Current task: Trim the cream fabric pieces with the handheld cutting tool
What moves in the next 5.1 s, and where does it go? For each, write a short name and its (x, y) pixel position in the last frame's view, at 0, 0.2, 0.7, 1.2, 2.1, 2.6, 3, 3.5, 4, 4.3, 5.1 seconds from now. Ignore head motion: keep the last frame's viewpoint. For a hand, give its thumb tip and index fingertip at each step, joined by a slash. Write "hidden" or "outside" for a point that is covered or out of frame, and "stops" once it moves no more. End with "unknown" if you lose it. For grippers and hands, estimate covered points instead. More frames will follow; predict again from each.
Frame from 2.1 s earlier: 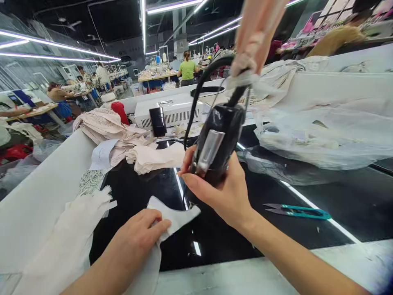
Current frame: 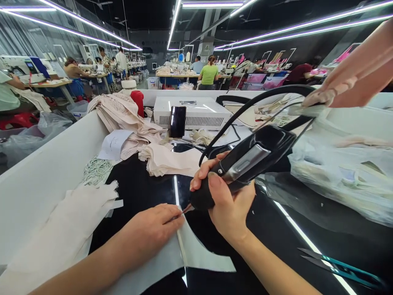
black handheld cutting tool: (243, 166) (252, 168) (255, 175) (250, 181) (318, 225) (285, 207) (286, 212) (246, 197) (235, 192) (230, 187) (305, 167)
cream fabric piece: (166, 254) (166, 256) (166, 257) (165, 257) (165, 242) (164, 248) (166, 249) (168, 249) (168, 248) (167, 248) (179, 245)
left hand: (171, 222)/(185, 221) (171, 222)/(185, 223) (171, 226)/(183, 228) (169, 227)/(184, 231) (175, 247)/(190, 251) (170, 251)/(194, 259) (170, 252)/(197, 262) (172, 253)/(198, 258) (171, 251)/(198, 258) (171, 251)/(196, 256) (184, 206)/(186, 214)
right hand: (206, 169)/(219, 164) (214, 171)/(227, 165) (222, 181)/(232, 169) (222, 187)/(232, 175) (307, 254)/(297, 230) (268, 231)/(274, 213) (247, 225)/(272, 211) (228, 213)/(251, 208) (221, 206)/(239, 197) (214, 201)/(235, 194) unknown

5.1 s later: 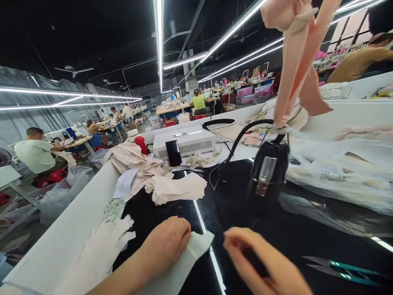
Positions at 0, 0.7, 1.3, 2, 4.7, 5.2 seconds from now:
cream fabric piece: (178, 262) (174, 181) (175, 189) stops
cream fabric piece: hidden hidden hidden outside (184, 248) (177, 256)
left hand: (187, 231)/(189, 239) (162, 177)/(159, 174) (130, 202)/(128, 198) (104, 248)/(101, 242) (211, 285)/(205, 271) (200, 286)/(206, 279)

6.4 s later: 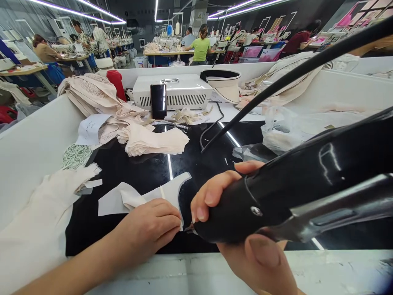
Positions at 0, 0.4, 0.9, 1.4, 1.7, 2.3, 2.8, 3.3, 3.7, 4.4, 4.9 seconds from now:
black handheld cutting tool: (298, 187) (305, 190) (303, 188) (303, 189) (303, 189) (304, 187) (303, 181) (333, 204) (319, 143) (288, 147) (292, 147)
cream fabric piece: (147, 201) (150, 201) (149, 200) (148, 200) (148, 201) (148, 202) (148, 201) (149, 213) (149, 221) (147, 220) (146, 219)
left hand: (182, 225)/(185, 232) (184, 228)/(191, 229) (180, 231)/(186, 225) (180, 232)/(185, 226) (180, 233)/(186, 227) (181, 234)/(186, 229) (180, 234)/(185, 227) (179, 250)/(183, 241) (187, 225)/(193, 225) (188, 212)/(195, 206) (185, 213)/(195, 205)
right hand: (253, 229)/(244, 171) (246, 226)/(242, 171) (252, 232)/(248, 171) (255, 228)/(247, 170) (253, 229)/(248, 170) (252, 230)/(247, 168) (243, 224)/(243, 168) unknown

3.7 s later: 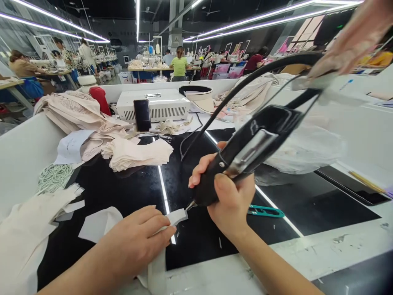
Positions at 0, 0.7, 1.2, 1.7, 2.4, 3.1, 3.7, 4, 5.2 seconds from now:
black handheld cutting tool: (249, 152) (234, 155) (236, 155) (231, 158) (245, 165) (227, 162) (237, 162) (232, 162) (245, 167)
left hand: (168, 234)/(175, 233) (171, 221)/(178, 214) (170, 223)/(179, 213) (170, 223)/(180, 213) (163, 225)/(174, 220) (160, 229)/(170, 223) (161, 231)/(170, 226) (159, 233)/(169, 227) (156, 238)/(172, 232)
right hand: (214, 170)/(219, 157) (204, 176)/(209, 163) (207, 173)/(211, 160) (200, 172)/(208, 164) (209, 185)/(216, 167) (197, 184)/(201, 164) (207, 180)/(212, 155) (203, 178)/(208, 158) (210, 189)/(214, 160)

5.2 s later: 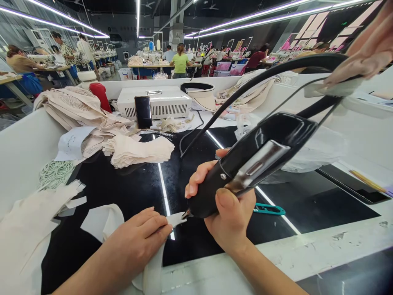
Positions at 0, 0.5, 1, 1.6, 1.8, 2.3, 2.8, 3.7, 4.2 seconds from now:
black handheld cutting tool: (252, 164) (237, 172) (247, 170) (260, 181) (270, 187) (265, 199) (264, 187) (213, 172) (210, 169)
left hand: (157, 235)/(174, 228) (157, 234)/(173, 229) (157, 235)/(173, 230) (135, 244)/(161, 225) (135, 243)/(160, 226) (141, 241)/(162, 229) (167, 259)/(168, 232) (173, 265)/(173, 236) (173, 263)/(175, 237)
right hand: (216, 186)/(219, 157) (204, 194)/(207, 168) (210, 194)/(213, 169) (214, 213)/(216, 183) (216, 219)/(222, 177) (215, 230)/(222, 182) (214, 220)/(220, 175) (176, 195)/(185, 174) (174, 194)/(185, 171)

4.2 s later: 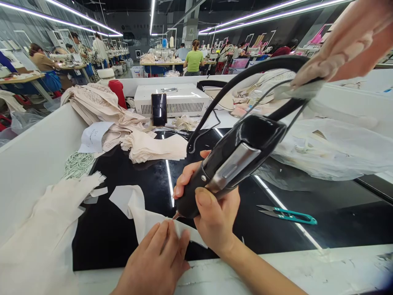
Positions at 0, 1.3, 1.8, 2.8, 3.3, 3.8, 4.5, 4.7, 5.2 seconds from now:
black handheld cutting tool: (232, 166) (272, 175) (260, 178) (256, 178) (260, 173) (258, 167) (255, 173) (256, 173) (246, 169)
cream fabric piece: (151, 222) (144, 218) (143, 220) (142, 220) (144, 227) (145, 231) (154, 234) (154, 233) (156, 236)
left hand: (184, 254)/(186, 230) (153, 216)/(156, 205) (182, 235)/(186, 230) (166, 232)/(181, 223) (169, 236)/(187, 231) (171, 238)/(190, 233) (173, 239)/(176, 226) (169, 235)/(176, 226) (171, 238)/(179, 227)
right hand: (196, 186)/(204, 167) (222, 202)/(231, 180) (214, 202)/(224, 183) (217, 205)/(223, 171) (218, 199)/(222, 167) (211, 196)/(222, 164) (209, 203)/(218, 168) (210, 204)/(219, 169) (205, 198)/(215, 166)

